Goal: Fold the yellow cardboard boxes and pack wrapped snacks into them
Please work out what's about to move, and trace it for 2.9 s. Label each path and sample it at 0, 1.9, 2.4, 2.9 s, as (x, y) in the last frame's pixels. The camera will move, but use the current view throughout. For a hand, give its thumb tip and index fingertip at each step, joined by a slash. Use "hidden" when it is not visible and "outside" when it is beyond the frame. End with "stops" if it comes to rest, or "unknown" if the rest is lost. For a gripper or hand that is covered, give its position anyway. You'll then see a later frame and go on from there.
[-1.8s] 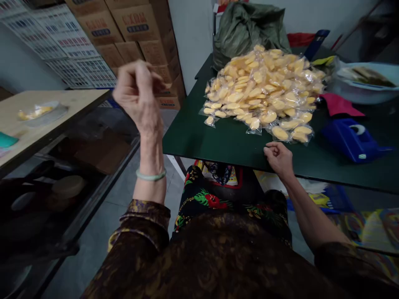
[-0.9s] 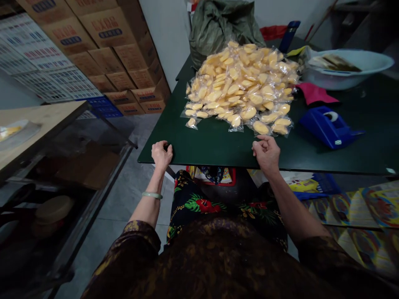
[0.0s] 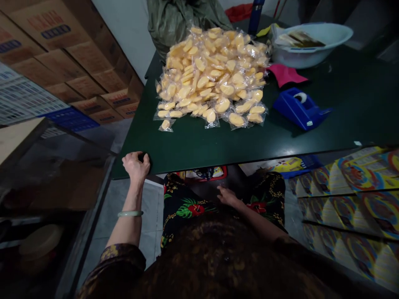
left hand: (146, 155)/(144, 154) (146, 156)/(142, 156) (148, 157)/(143, 155) (129, 170)/(121, 169)

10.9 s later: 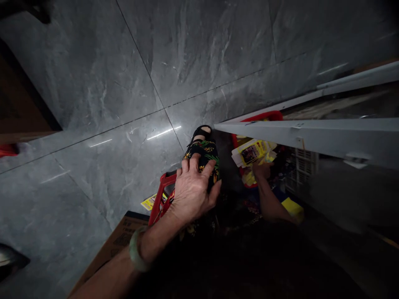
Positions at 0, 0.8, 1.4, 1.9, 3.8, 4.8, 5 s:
stack of flat yellow cardboard boxes: hidden hidden (258, 181) (258, 181) (248, 153) (250, 148) (256, 157)
left hand: (217, 181)/(213, 161) (216, 185)/(206, 165) (216, 194)/(205, 174) (214, 191)/(203, 174) (209, 170)/(205, 153) (210, 174)/(204, 155) (213, 178)/(201, 157)

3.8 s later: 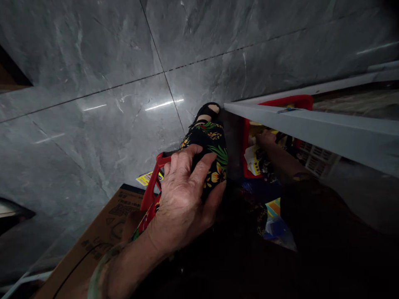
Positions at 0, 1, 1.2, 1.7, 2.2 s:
stack of flat yellow cardboard boxes: (257, 145) (265, 143) (276, 159) hidden hidden
left hand: (220, 181)/(218, 156) (222, 188)/(216, 158) (225, 197)/(211, 163) unknown
right hand: (255, 132)/(258, 138) (272, 152)/(282, 143) (276, 174)/(296, 163) unknown

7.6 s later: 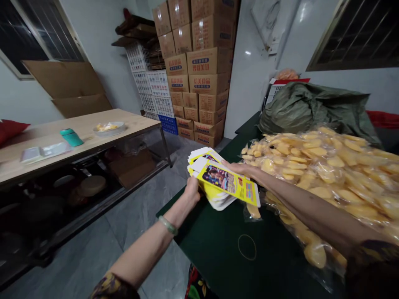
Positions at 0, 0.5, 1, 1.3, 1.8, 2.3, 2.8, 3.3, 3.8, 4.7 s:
single yellow cardboard box: (226, 181) (222, 186) (224, 180) (270, 246) outside outside outside outside outside outside
left hand: (205, 170)/(207, 173) (196, 151)/(200, 155) (215, 163)/(211, 171) (274, 212)/(263, 218) outside unknown

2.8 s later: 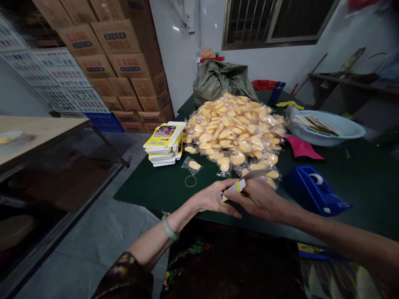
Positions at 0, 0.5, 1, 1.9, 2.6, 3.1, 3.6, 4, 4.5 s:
single yellow cardboard box: (240, 189) (238, 181) (229, 180) (228, 180) (220, 184) (227, 186) (229, 191) (231, 189) (232, 184)
left hand: (241, 220)/(249, 189) (235, 196)/(233, 192) (224, 192)/(224, 179) (216, 179)/(213, 170) (206, 173)/(205, 176) (214, 181)/(211, 179) (217, 185)/(221, 187) (231, 195)/(226, 186) (232, 183)/(233, 178)
right hand: (226, 193)/(240, 206) (222, 188)/(233, 199) (238, 189)/(244, 178) (242, 182)/(240, 171) (241, 183)/(235, 179) (242, 197)/(240, 183) (248, 197)/(238, 189) (246, 198)/(241, 187) (282, 191)/(285, 180)

